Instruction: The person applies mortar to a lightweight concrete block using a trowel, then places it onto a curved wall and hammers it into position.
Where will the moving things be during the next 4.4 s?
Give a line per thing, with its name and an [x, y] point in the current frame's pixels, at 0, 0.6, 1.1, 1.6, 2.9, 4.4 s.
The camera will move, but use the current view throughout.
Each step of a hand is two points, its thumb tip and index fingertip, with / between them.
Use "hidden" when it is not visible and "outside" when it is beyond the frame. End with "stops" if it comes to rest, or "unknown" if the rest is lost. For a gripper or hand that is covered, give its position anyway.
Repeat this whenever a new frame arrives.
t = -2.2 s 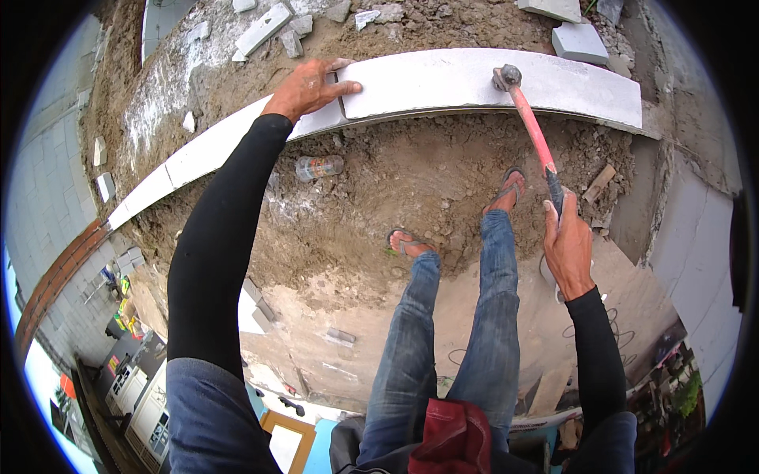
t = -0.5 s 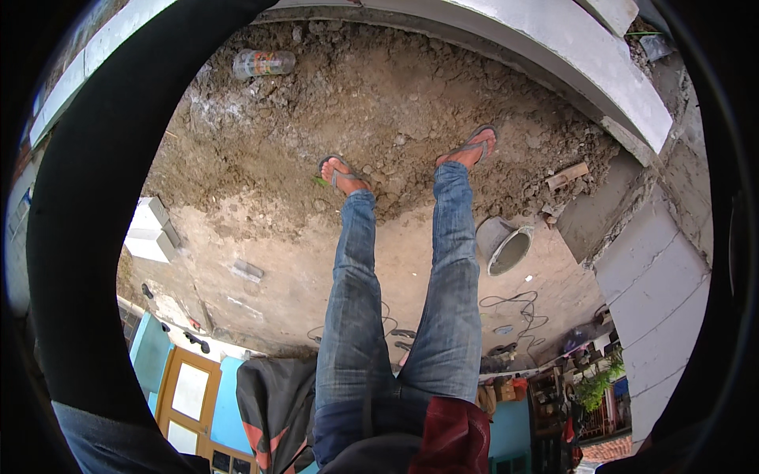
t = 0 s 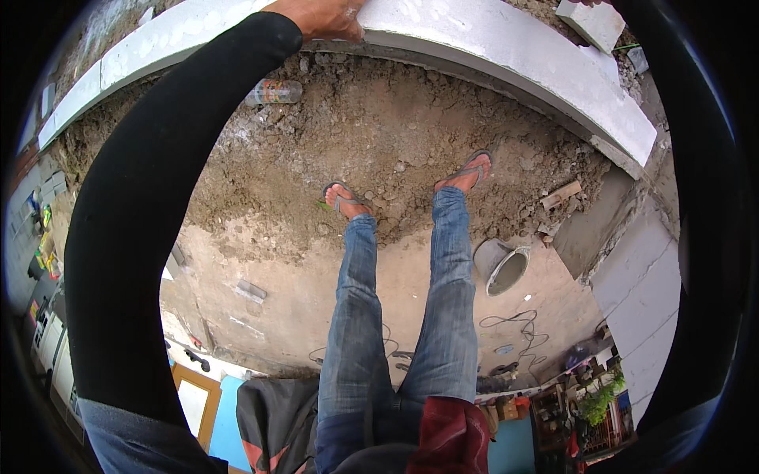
hammer with red and black handle: hidden [502, 72] [584, 139] [638, 190] [571, 235] [572, 272]
left hand: [359, 37]/outside [350, 33]/outside [355, 49]/outside [525, 85]/[588, 73] [520, 94]/[579, 76] [422, 359]/[379, 341]
right hand: outside [519, 165]/[531, 144] [553, 209]/[563, 199] [594, 228]/[596, 225] [546, 286]/[545, 284] [568, 312]/[571, 309]

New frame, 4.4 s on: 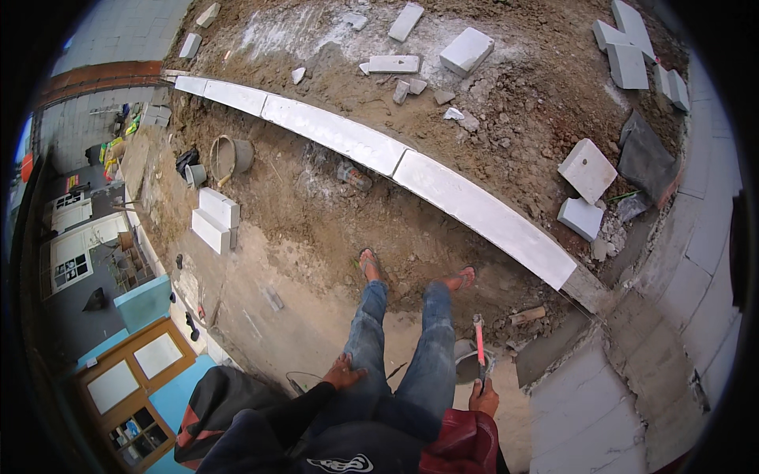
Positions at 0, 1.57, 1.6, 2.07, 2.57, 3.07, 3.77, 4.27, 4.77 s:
hammer with red and black handle: [480, 347] [409, 176] [411, 176] [419, 177] stops
left hand: [367, 372]/[347, 353] [374, 332]/[354, 296] [373, 330]/[354, 295] [379, 319]/[366, 290] [384, 355]/[382, 350] [311, 327]/[313, 323] [327, 374]/[336, 360] [305, 397]/[314, 388] [276, 387]/[282, 377]
right hand: [478, 382]/[483, 383] [455, 203]/[452, 181] [457, 203]/[454, 181] [455, 351]/[470, 340] [461, 354]/[464, 355] [386, 371]/[393, 370] [367, 395]/[372, 392] [366, 431]/[369, 429] [356, 424]/[361, 418]

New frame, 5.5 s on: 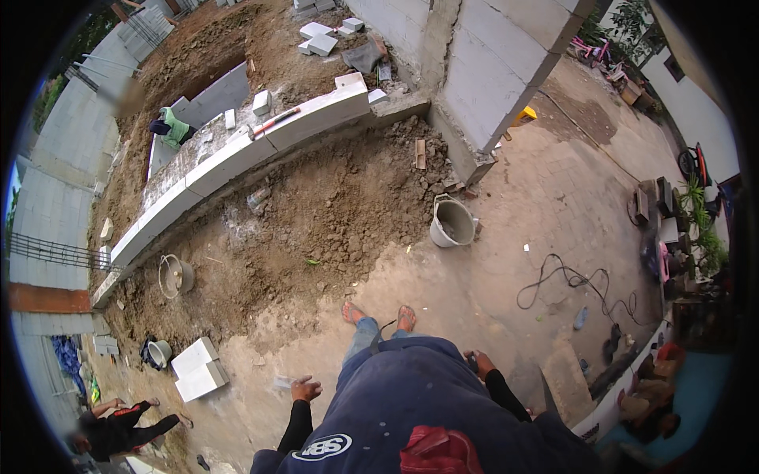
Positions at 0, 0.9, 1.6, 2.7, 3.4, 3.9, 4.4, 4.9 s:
left hand: [321, 383]/[319, 380] [350, 372]/[353, 366] [355, 377]/[376, 374] [355, 381]/[363, 382] [360, 377]/[368, 378] [356, 383]/[366, 384] [348, 386]/[355, 390] [330, 398]/[331, 401]
right hand: [460, 361]/[463, 352] [476, 303]/[479, 301] [487, 321]/[486, 314] [472, 336]/[474, 336] [475, 334]/[477, 330] [470, 330]/[472, 330] [465, 346]/[466, 347] [452, 346]/[455, 345]

